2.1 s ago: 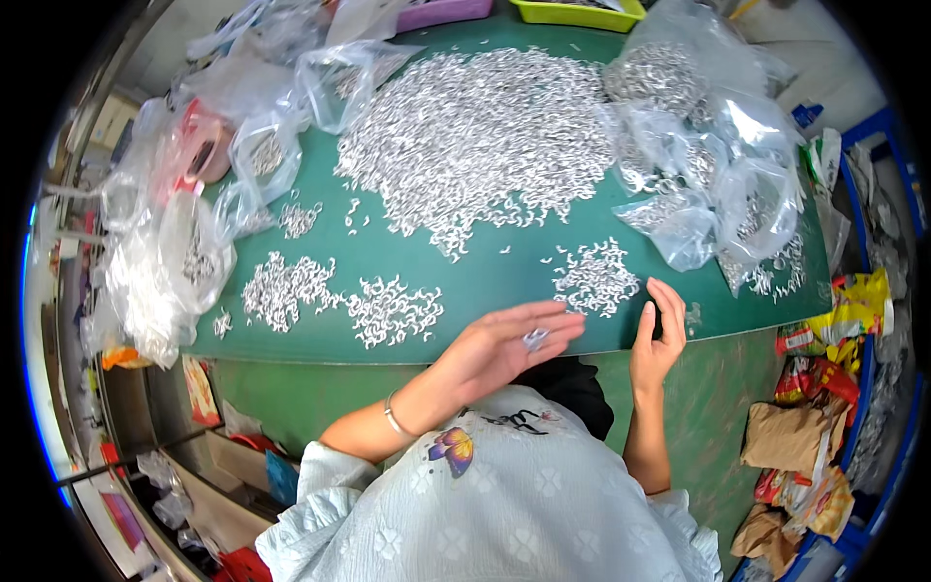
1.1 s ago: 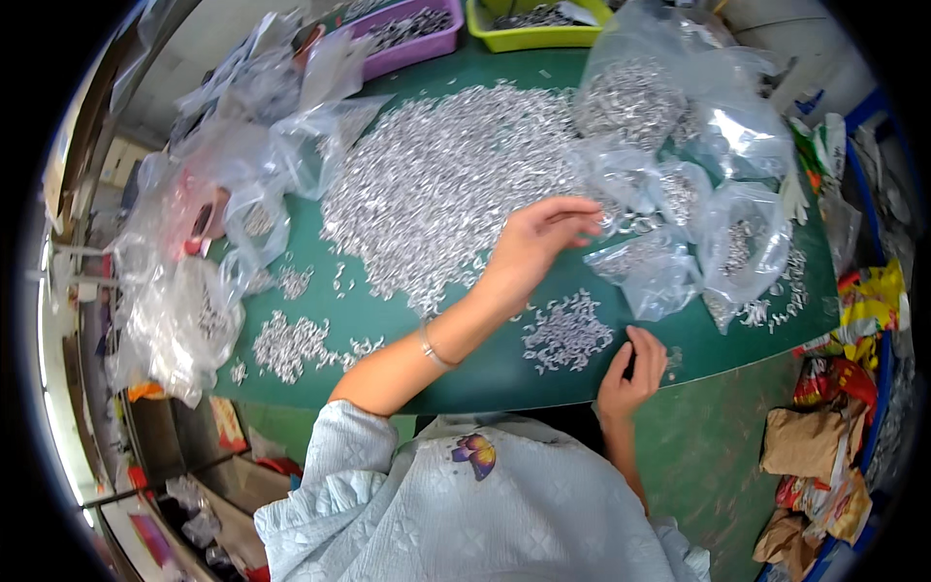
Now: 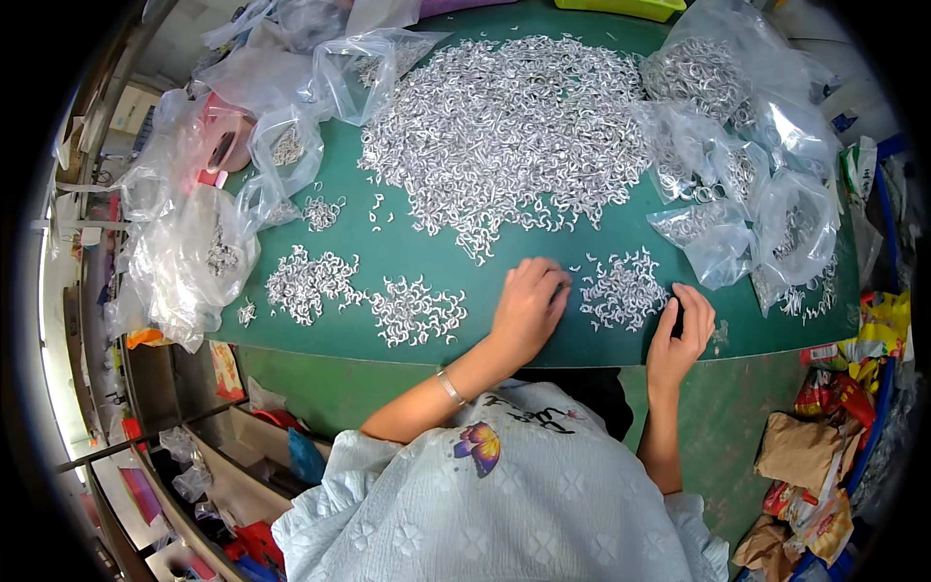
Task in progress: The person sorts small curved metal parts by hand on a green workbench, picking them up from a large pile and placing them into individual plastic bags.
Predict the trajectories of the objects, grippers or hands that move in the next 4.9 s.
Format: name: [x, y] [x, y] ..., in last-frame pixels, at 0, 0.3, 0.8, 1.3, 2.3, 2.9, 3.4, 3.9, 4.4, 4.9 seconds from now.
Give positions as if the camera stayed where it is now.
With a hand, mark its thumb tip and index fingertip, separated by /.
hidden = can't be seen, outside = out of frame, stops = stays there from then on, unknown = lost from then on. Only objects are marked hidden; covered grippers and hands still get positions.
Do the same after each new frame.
bunch of small curved metal parts: [623, 290] [621, 288] [612, 291] [610, 299] [606, 287] [610, 285] [588, 372] stops
left hand: [563, 293]/[565, 283] [578, 305]/[595, 279] [595, 392]/[613, 394] [609, 332]/[648, 349] [597, 341]/[623, 351] [588, 338]/[620, 352] [584, 328]/[624, 344] [579, 336]/[612, 339] [585, 330]/[626, 349] [582, 329]/[624, 349]
right hand: [673, 301]/[676, 288] [651, 289]/[657, 255] [636, 300]/[635, 264] [628, 351]/[634, 311] [578, 418]/[571, 390] [578, 416]/[570, 382] [617, 307]/[605, 264] [587, 402]/[593, 351] [601, 292]/[589, 257] [614, 324]/[609, 307]

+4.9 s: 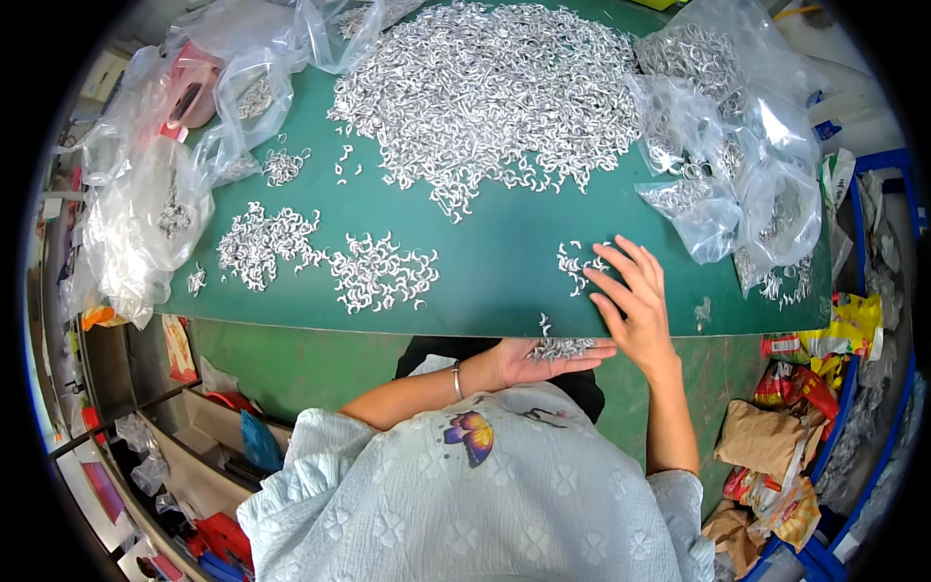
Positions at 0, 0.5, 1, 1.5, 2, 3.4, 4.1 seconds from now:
bunch of small curved metal parts: [560, 348] [559, 349] [562, 347] [562, 346] [570, 343] [550, 346] [529, 348]
left hand: [558, 302]/[602, 324] [557, 304]/[598, 322] [561, 301]/[602, 322] [561, 308]/[593, 316] [570, 304]/[608, 319] [543, 298]/[585, 315] [538, 317]/[561, 332]
right hand: [597, 295]/[592, 276] [594, 299]/[591, 280] [592, 288]/[591, 275] [590, 323]/[600, 298] [616, 305]/[612, 297] [558, 312]/[550, 270] [596, 343]/[594, 334]

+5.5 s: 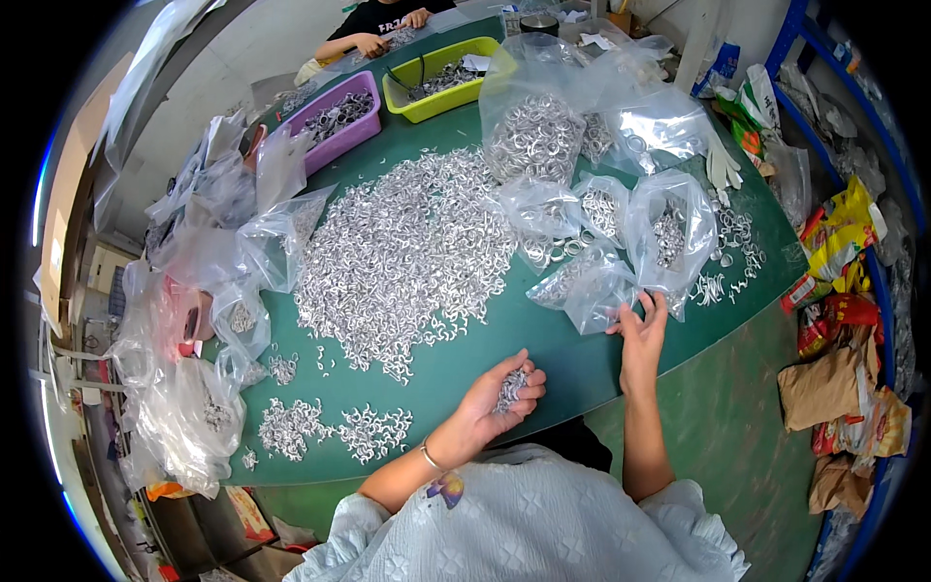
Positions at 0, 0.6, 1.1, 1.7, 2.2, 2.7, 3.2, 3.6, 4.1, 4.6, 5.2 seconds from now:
small clear plastic bag of metal parts: [588, 287] [563, 293] [558, 293] [558, 293] [561, 297] [555, 291] [569, 291] [623, 283] [590, 308] stops
bunch of small curved metal parts: [511, 390] [511, 382] [544, 352] [559, 311] [564, 299] hidden hidden hidden hidden hidden hidden
handful of curved metal parts: [374, 432] [374, 432] [374, 432] [374, 432] [374, 432] [374, 432] [374, 432] [374, 432] [374, 432] [360, 438] [339, 438]
left hand: [521, 350]/[521, 370] [518, 342]/[524, 359] [539, 320]/[562, 313] [541, 294]/[554, 286] [551, 295]/[548, 279] [523, 319]/[502, 298] [545, 293]/[543, 284] [598, 275]/[595, 261] [469, 459]/[469, 449] [363, 454]/[329, 450] [418, 474]/[443, 475]
right hand: [623, 304]/[646, 288] [598, 297]/[598, 287] [596, 305]/[594, 293] [593, 307]/[590, 299] [594, 302]/[591, 296] [589, 304]/[601, 278] [608, 296]/[613, 278] [664, 294]/[668, 277] [508, 385]/[504, 353] [393, 454]/[367, 399] [373, 433]/[345, 413]

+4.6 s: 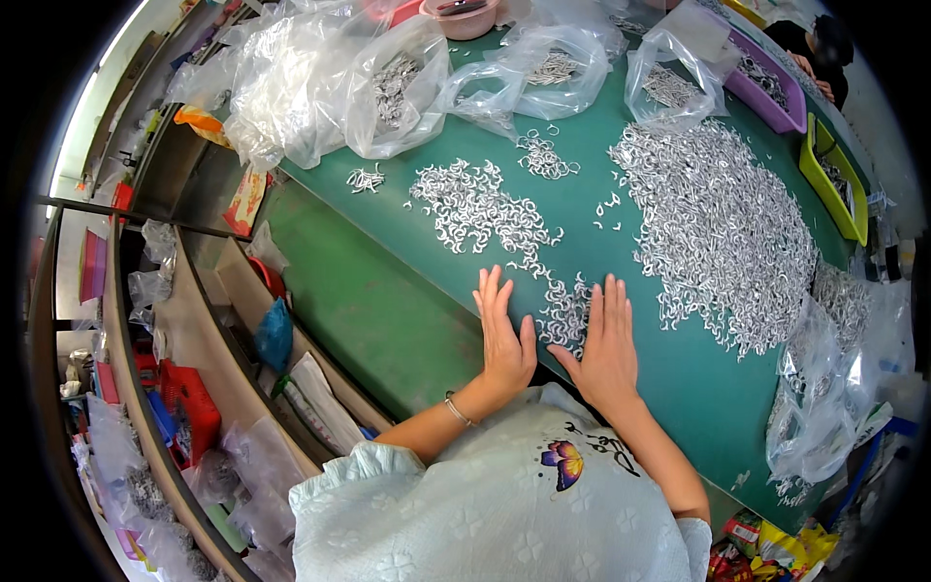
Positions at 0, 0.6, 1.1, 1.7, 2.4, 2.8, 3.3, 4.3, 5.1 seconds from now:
handful of curved metal parts: [564, 313] [545, 289] [551, 320] [526, 369] [531, 369] [534, 372] [535, 372] [526, 367] [521, 379]
left hand: [526, 317]/[506, 280] [541, 382]/[556, 402] [543, 318]/[588, 367] [544, 336]/[571, 357] [545, 333]/[575, 355] [543, 330]/[575, 354] [546, 331]/[580, 359] [547, 337]/[568, 356] [533, 362]/[553, 381]
right hand: [550, 347]/[599, 286] [564, 314]/[562, 269] [569, 374]/[572, 322] [539, 418]/[531, 381] [554, 378]/[556, 340] [556, 384]/[551, 352] [564, 376]/[558, 341] [546, 408]/[538, 381] [596, 342]/[587, 332]

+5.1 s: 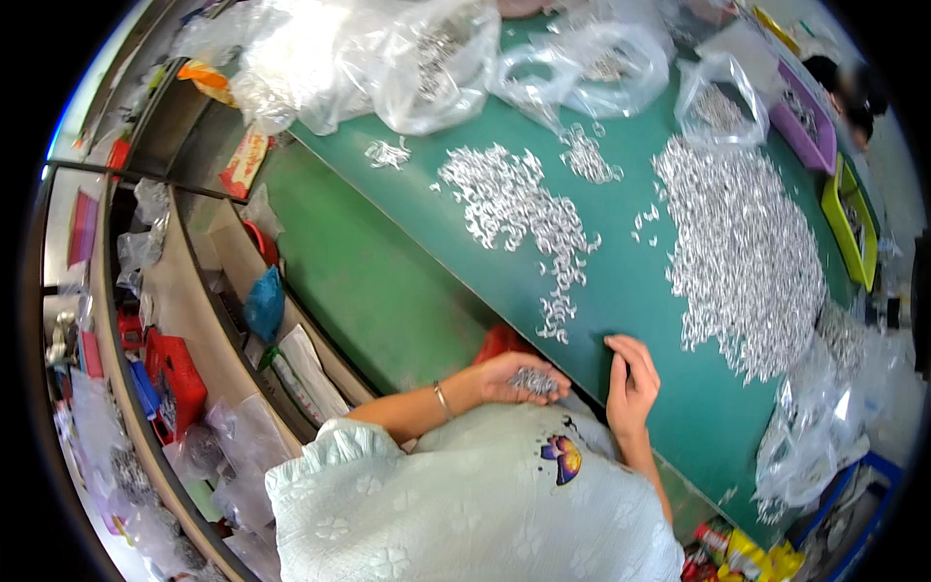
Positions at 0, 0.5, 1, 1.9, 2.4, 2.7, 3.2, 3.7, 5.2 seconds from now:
handful of curved metal parts: [534, 381] [512, 330] [490, 128] [524, 100] hidden hidden hidden hidden hidden
handful of curved metal parts: [554, 313] [554, 313] [554, 313] [554, 313] [554, 313] [554, 313] [554, 313] [554, 313] [526, 356]
left hand: [545, 363]/[563, 384] [529, 301]/[537, 322] [493, 100]/[507, 100] [514, 71]/[524, 71] [491, 88]/[501, 80] [485, 117]/[476, 114] [489, 104]/[487, 107] [535, 295]/[540, 327] [533, 312]/[566, 340]
right hand: [617, 354]/[610, 343] [614, 352]/[607, 342] [570, 193]/[570, 145] [540, 136]/[523, 124] [551, 138]/[530, 117] [544, 132]/[526, 108] [537, 134]/[519, 114] [596, 219]/[585, 196] [532, 377]/[523, 334]

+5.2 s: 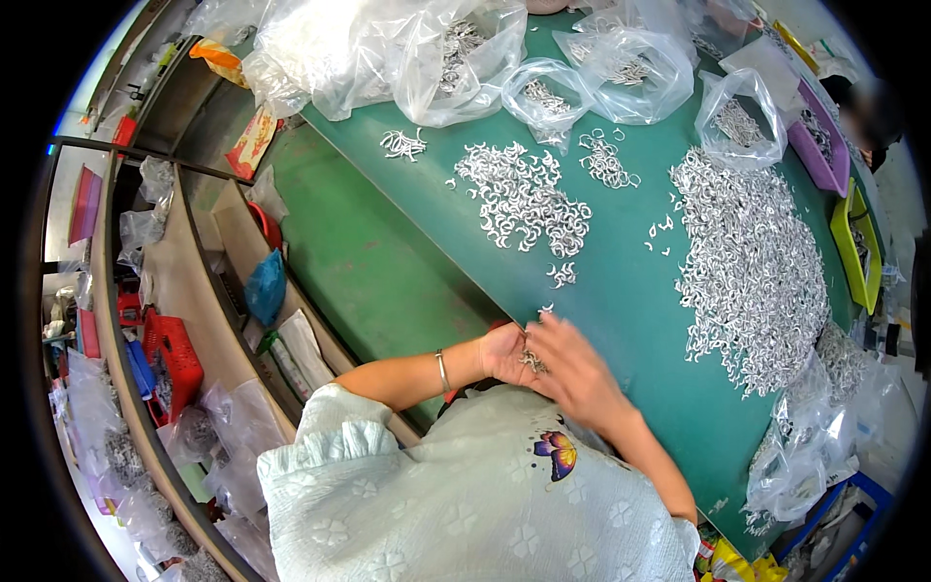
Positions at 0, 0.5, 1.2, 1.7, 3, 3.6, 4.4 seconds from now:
handful of curved metal parts: [532, 358] [526, 356] [523, 360] [522, 120] hidden hidden hidden
handful of curved metal parts: hidden hidden hidden hidden [557, 246] [548, 301] [522, 319]
left hand: [540, 312]/[572, 343] [543, 316]/[575, 346] [534, 343]/[550, 355] [512, 105]/[531, 101] [487, 279]/[446, 252] [504, 299]/[525, 284] [531, 292]/[554, 350]
right hand: [537, 379]/[531, 336] [542, 398]/[532, 359] [582, 359]/[567, 349] [589, 341]/[579, 333] [559, 260]/[569, 215] [552, 329]/[561, 276] [530, 342]/[517, 299]

